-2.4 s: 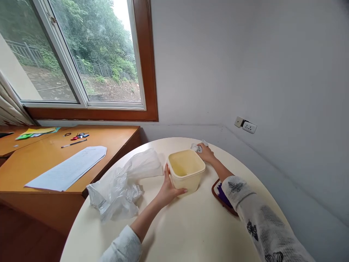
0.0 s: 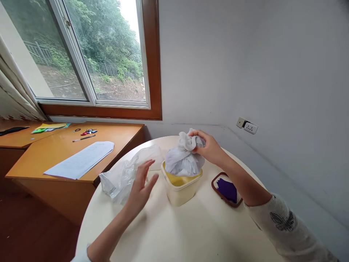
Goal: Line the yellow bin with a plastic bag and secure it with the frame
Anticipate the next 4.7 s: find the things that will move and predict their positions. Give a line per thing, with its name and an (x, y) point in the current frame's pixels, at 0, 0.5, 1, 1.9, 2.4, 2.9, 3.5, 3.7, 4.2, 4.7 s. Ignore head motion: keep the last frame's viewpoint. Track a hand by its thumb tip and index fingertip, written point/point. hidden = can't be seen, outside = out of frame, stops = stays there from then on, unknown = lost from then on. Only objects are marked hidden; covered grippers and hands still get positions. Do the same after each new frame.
yellow plastic bin: (182, 185) (180, 179) (188, 156) (186, 160) stops
white plastic bag: (184, 155) (218, 153) (208, 184) (187, 206) (179, 204) (183, 204) (184, 205) (185, 207) (165, 210) (177, 200)
left hand: (157, 174)/(156, 161) (179, 192)/(178, 182) (186, 163)/(188, 157) (181, 206)/(184, 196) (174, 185)/(174, 190) (179, 186)/(178, 191) (174, 182)/(175, 188) (171, 183)/(172, 185) (174, 183)/(181, 186) (184, 161)/(188, 161)
right hand: (190, 148)/(189, 139) (226, 138)/(227, 130) (217, 171)/(215, 163) (191, 192)/(189, 183) (193, 195)/(193, 189) (186, 190)/(182, 189) (188, 201)/(181, 191) (192, 193)/(188, 189) (203, 182)/(200, 183) (214, 175)/(213, 176)

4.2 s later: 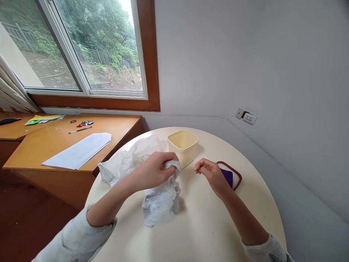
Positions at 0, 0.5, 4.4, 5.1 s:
white plastic bag: (162, 195) (174, 185) (181, 123) (182, 128)
left hand: (171, 169)/(178, 172) (181, 148)/(185, 148) (176, 114)/(172, 116) (159, 119)/(156, 121)
right hand: (200, 169)/(197, 170) (212, 162)/(210, 163) (196, 115)/(194, 115) (209, 125)/(208, 127)

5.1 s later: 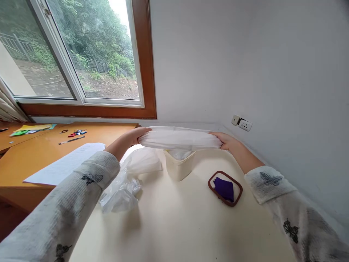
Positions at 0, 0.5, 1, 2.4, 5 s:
yellow plastic bin: (179, 164) (179, 164) (179, 164) (182, 169) (181, 180)
white plastic bag: (180, 138) (180, 149) (179, 164) (182, 180) (184, 202)
left hand: (155, 130)/(152, 132) (159, 147)/(154, 147) (158, 175)/(158, 172) unknown
right hand: (207, 134)/(206, 137) (204, 159)/(208, 158) (198, 172)/(198, 170) (199, 173)/(199, 158) unknown

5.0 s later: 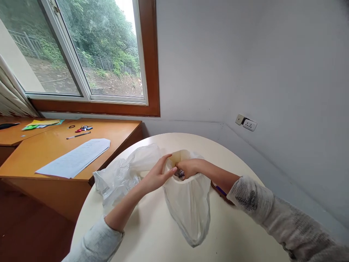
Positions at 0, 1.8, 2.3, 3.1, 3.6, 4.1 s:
white plastic bag: (187, 197) (194, 200) (195, 199) (193, 193) (194, 198) (195, 200)
left hand: (176, 167)/(173, 155) (184, 189)/(180, 174) (182, 188)/(180, 175) (183, 185)/(166, 155) (185, 194)/(172, 164) (190, 161)/(192, 152)

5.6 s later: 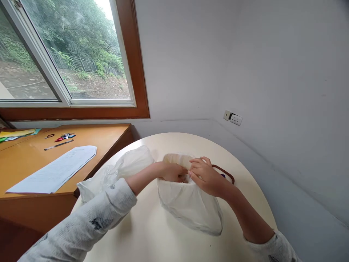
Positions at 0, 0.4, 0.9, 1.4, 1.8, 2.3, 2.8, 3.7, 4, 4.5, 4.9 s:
white plastic bag: (188, 196) (192, 198) (190, 202) (186, 197) (181, 199) stops
brown bin frame: (223, 175) (223, 175) (223, 175) (223, 175) (215, 179) (182, 158) (168, 167) (175, 167) stops
left hand: (187, 181)/(183, 179) (182, 195)/(184, 188) (180, 190)/(181, 174) (170, 191)/(155, 166) (166, 192)/(157, 172) (146, 176)/(145, 164) (158, 178)/(161, 164) (161, 176)/(168, 172) (163, 187)/(166, 178) (183, 184)/(180, 183) (181, 182)/(179, 182)
right hand: (191, 172)/(195, 186) (187, 158)/(187, 165) (202, 154)/(197, 148) (210, 176)/(208, 176) (220, 194)/(218, 193) (213, 182)/(207, 177) (190, 187)/(182, 183) (192, 187)/(186, 181) (202, 185)/(194, 182) (201, 160)/(195, 161) (198, 158)/(192, 159)

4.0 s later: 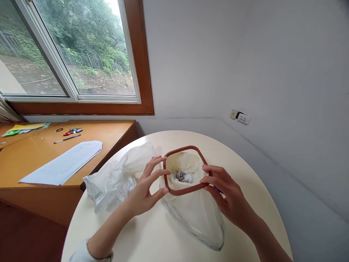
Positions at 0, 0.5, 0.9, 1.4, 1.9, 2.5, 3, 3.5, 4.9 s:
yellow plastic bin: (183, 177) (183, 177) (183, 177) (183, 175) (182, 177) (155, 160) (148, 153) stops
white plastic bag: (191, 203) (191, 203) (191, 203) (196, 200) (189, 208) (144, 181) (135, 169) stops
brown bin frame: (186, 170) (185, 166) (184, 167) (182, 167) (180, 169) (155, 151) (147, 143) stops
purple cloth: (223, 184) (223, 184) (223, 184) (223, 184) (223, 184) (223, 184) (223, 184) (217, 188) (119, 203)
left hand: (168, 187)/(171, 177) (189, 184)/(185, 183) (187, 182)/(185, 182) (184, 183)/(184, 183) (172, 182)/(179, 176) (123, 187)/(121, 175) (121, 191)/(122, 179) (132, 194)/(141, 185) (125, 192)/(126, 182)
right hand: (210, 186)/(201, 183) (208, 160)/(201, 161) (204, 158)/(198, 158) (198, 159)/(190, 153) (197, 167)/(189, 158) (158, 165)/(157, 163) (169, 167)/(166, 158) (219, 192)/(218, 188) (150, 201)/(141, 197)

